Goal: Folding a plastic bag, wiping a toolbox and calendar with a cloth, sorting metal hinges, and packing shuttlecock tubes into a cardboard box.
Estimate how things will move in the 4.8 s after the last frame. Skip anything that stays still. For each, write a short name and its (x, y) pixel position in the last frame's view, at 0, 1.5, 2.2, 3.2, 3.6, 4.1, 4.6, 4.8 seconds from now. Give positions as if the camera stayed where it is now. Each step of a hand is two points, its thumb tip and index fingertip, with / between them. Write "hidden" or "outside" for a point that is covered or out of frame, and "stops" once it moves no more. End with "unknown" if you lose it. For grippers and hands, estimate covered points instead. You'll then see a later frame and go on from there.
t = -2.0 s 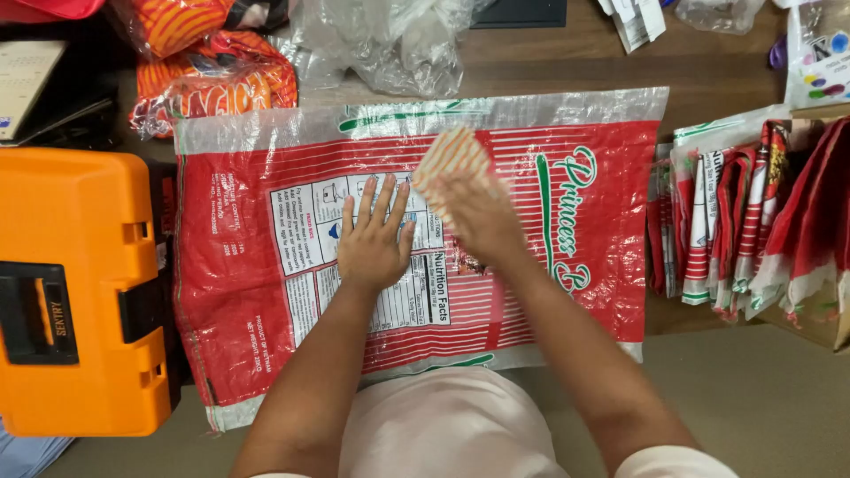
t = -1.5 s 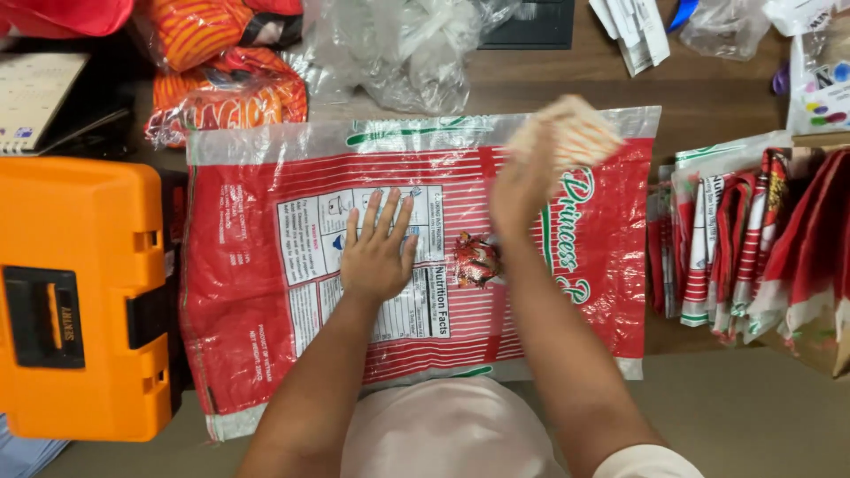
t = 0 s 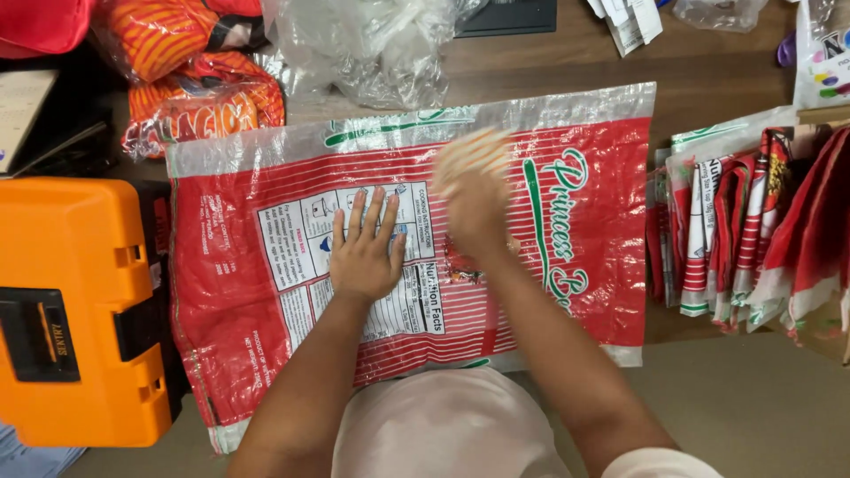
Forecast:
red and white printed plastic sack: (418, 252) (484, 245) (558, 226) (535, 243) (545, 247) (541, 251) (537, 249) (535, 257)
orange and white striped cloth: (474, 162) (694, 365) (551, 283) (451, 244) (458, 264) (351, 291) (470, 246) (373, 263)
left hand: (401, 237)/(393, 198) (437, 232)/(430, 194) (330, 296)/(311, 251) (331, 293)/(323, 254) (329, 293)/(321, 253) (321, 289)/(320, 249) (327, 294)/(318, 256) (327, 294)/(317, 257)
right hand: (458, 192)/(455, 188) (723, 337)/(725, 329) (544, 277)/(602, 280) (416, 263)/(434, 233) (433, 285)/(449, 253) (331, 333)/(332, 297) (434, 262)/(459, 231) (350, 303)/(355, 265)

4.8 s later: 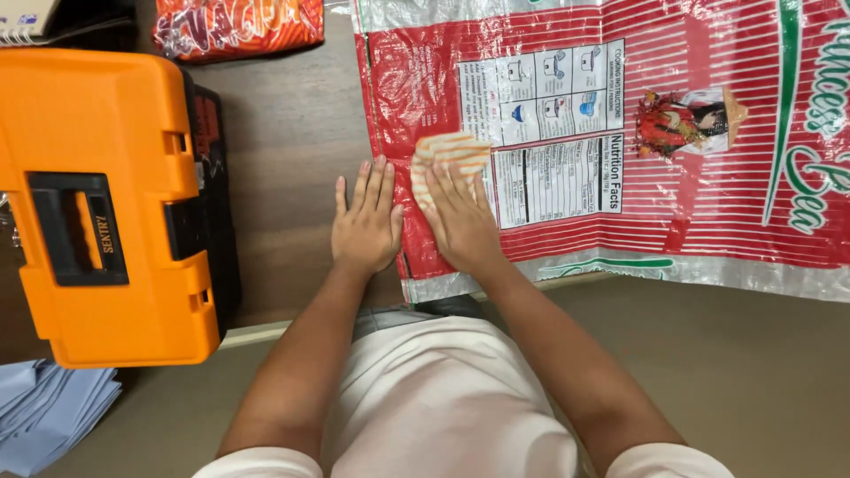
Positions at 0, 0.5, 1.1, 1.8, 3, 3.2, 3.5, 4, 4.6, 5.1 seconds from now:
red and white printed plastic sack: (634, 130) (640, 103) (650, 111) (651, 104) (632, 99) (626, 112) (630, 98) (633, 134) (645, 134) (643, 120)
orange and white striped cloth: (449, 165) (588, 121) (615, 174) (613, 184) (459, 105) (425, 123) (596, 53) (489, 88) (459, 79) (475, 33)
left hand: (400, 207)/(387, 165) (417, 237)/(406, 192) (414, 238)/(405, 194) (413, 240)/(406, 196) (388, 150)/(372, 109) (385, 151)/(372, 108) (386, 150)/(373, 110) (387, 134)/(376, 105) (392, 112)/(382, 66) (391, 116)/(382, 67)
right hand: (428, 210)/(429, 170) (544, 140)/(572, 106) (575, 198)/(595, 169) (576, 207)/(595, 177) (437, 155)/(435, 122) (430, 172)/(418, 141) (545, 86)/(564, 49) (450, 146)/(461, 105) (429, 120)/(423, 78) (448, 60)/(453, 16)

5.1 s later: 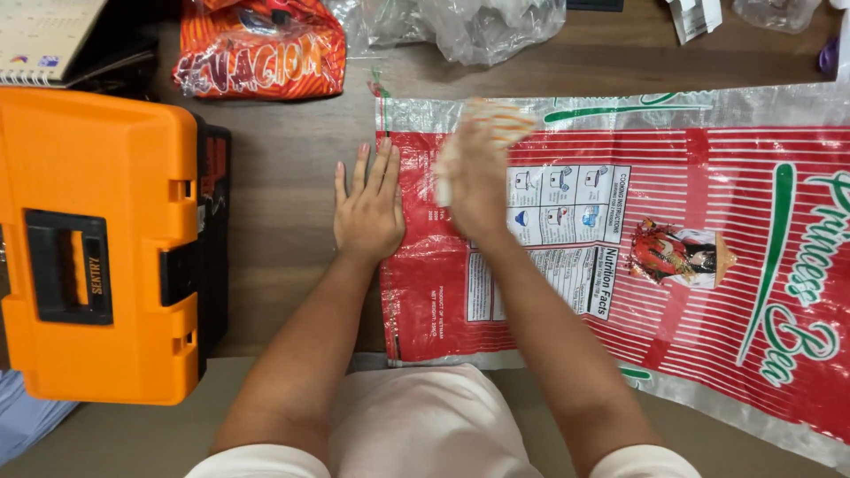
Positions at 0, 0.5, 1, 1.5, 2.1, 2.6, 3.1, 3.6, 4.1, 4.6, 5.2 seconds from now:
red and white printed plastic sack: (627, 246) (623, 246) (626, 234) (641, 237) (690, 228) (705, 203) (656, 203) (502, 228) (504, 226) (544, 247) (552, 295)
orange and white striped cloth: (486, 138) (556, 116) (486, 129) (543, 191) (604, 373) (659, 358) (616, 370) (569, 384) (597, 300) (630, 312) (682, 377)
left hand: (396, 195)/(394, 150) (395, 193)/(391, 147) (396, 190)/(393, 148) (405, 183)/(400, 137) (456, 227)/(451, 178) (478, 261)/(469, 208) (446, 278)/(414, 237) (361, 236)/(370, 216) (401, 228)/(402, 228) (446, 253)/(392, 202) (417, 269)/(396, 261)
right hand: (458, 157)/(468, 118) (518, 127)/(542, 91) (445, 167)/(456, 126) (516, 212)/(509, 197) (643, 362)/(628, 358) (708, 342)/(695, 343) (634, 344)/(635, 355) (557, 347)/(553, 337) (624, 256)/(616, 254) (667, 267)/(663, 279) (687, 324)/(692, 302)

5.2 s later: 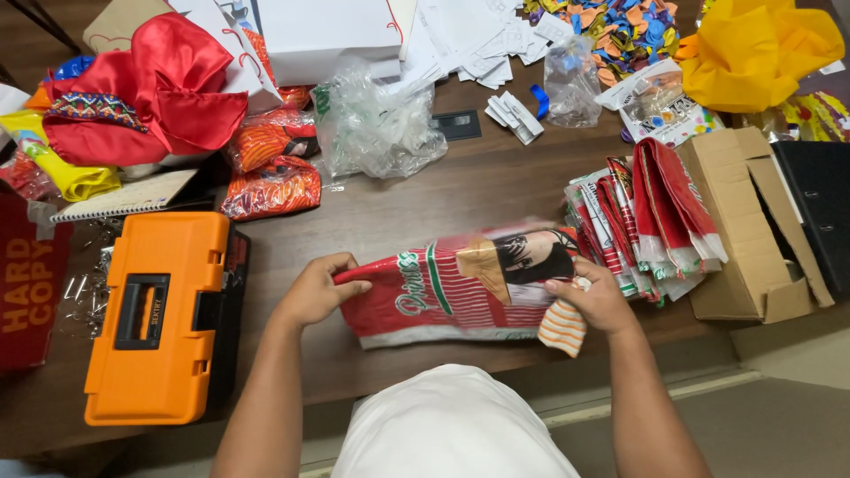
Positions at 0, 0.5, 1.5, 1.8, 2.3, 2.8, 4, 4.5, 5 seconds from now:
red and white printed plastic sack: (458, 285) (434, 317) (435, 308) (488, 248) (446, 276) (450, 285) (432, 280) stops
orange and white striped cloth: (564, 325) (539, 335) (523, 360) (568, 316) (528, 333) (497, 362) (463, 339) (415, 286) (475, 232)
left hand: (367, 286)/(353, 284) (370, 274)/(364, 272) (446, 319)/(416, 279) (437, 302)/(408, 266) (419, 315)/(429, 264) (473, 343)/(470, 329) (419, 298)/(394, 268) (412, 296)/(392, 271) (413, 295)/(393, 270)
right hand: (549, 285)/(549, 272) (518, 296)/(517, 293) (514, 318)/(509, 310) (571, 274)/(570, 271) (524, 323)/(510, 308) (498, 315)/(517, 305) (442, 306)/(447, 295) (430, 299)/(417, 270) (474, 253)/(471, 225)

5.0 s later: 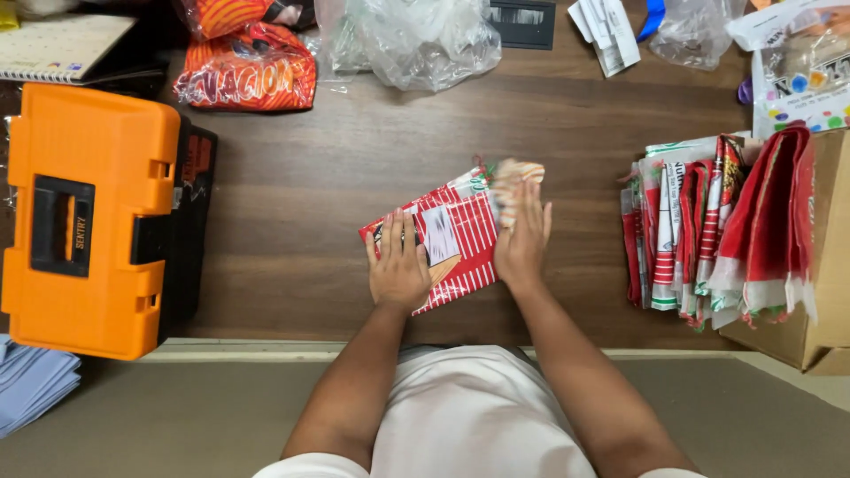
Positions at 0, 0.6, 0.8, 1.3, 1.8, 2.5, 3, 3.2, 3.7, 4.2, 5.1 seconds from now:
red and white printed plastic sack: (445, 239) (447, 243) (446, 247) (470, 273) (481, 255) (826, 217) (776, 219) (738, 214) (707, 212) (699, 217) (705, 218)
orange and white striped cloth: (515, 189) (524, 220) (521, 246) (557, 311) (553, 307) (548, 277) stops
left hand: (422, 249)/(404, 214) (423, 251)/(408, 215) (429, 249)/(417, 210) (449, 272)/(429, 215) (459, 267)/(462, 251) (837, 240)/(807, 213) (771, 238)/(710, 184) (703, 230)/(655, 175) (672, 227)/(635, 174) (742, 191)/(743, 146) (731, 182)/(736, 144)
right hand: (507, 218)/(514, 182) (509, 266)/(509, 228) (496, 287)/(504, 251) (515, 325)/(545, 303) (538, 314)/(555, 293) outside (761, 225)/(813, 179) (709, 220)/(751, 173) (676, 221)/(713, 180) (664, 233)/(693, 194) (723, 212)/(768, 181)

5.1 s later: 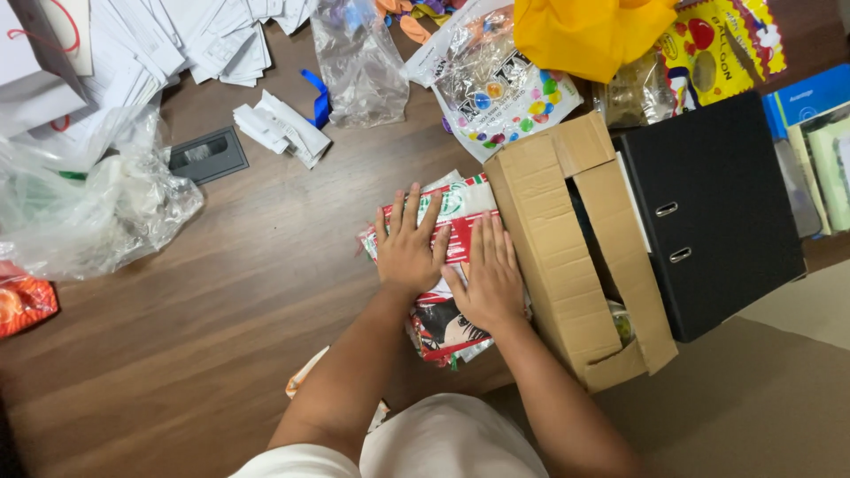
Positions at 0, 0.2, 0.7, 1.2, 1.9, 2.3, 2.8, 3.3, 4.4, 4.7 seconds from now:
red and white printed plastic sack: (452, 266) (453, 267) (458, 276) (493, 291) (484, 270) stops
orange and white striped cloth: (312, 376) (312, 376) (312, 376) (312, 376) (312, 376) (311, 391) (222, 373) (208, 364) (185, 357) (163, 376)
left hand: (447, 229)/(437, 191) (446, 231)/(438, 195) (458, 241)/(443, 197) (448, 260)/(376, 240) (395, 318)/(340, 289) (298, 387)/(300, 384) (204, 410)/(206, 409) (182, 407)/(181, 407) (103, 417)/(107, 411) (119, 418)/(120, 413)
right hand: (445, 263)/(480, 216) (453, 308)/(493, 258) (460, 312)/(500, 266) (476, 329)/(513, 268) (390, 388)/(388, 335) (317, 435)/(325, 403) (214, 402)/(236, 387) (197, 393)/(224, 377) (163, 380)/(197, 378) (140, 400)/(174, 391)

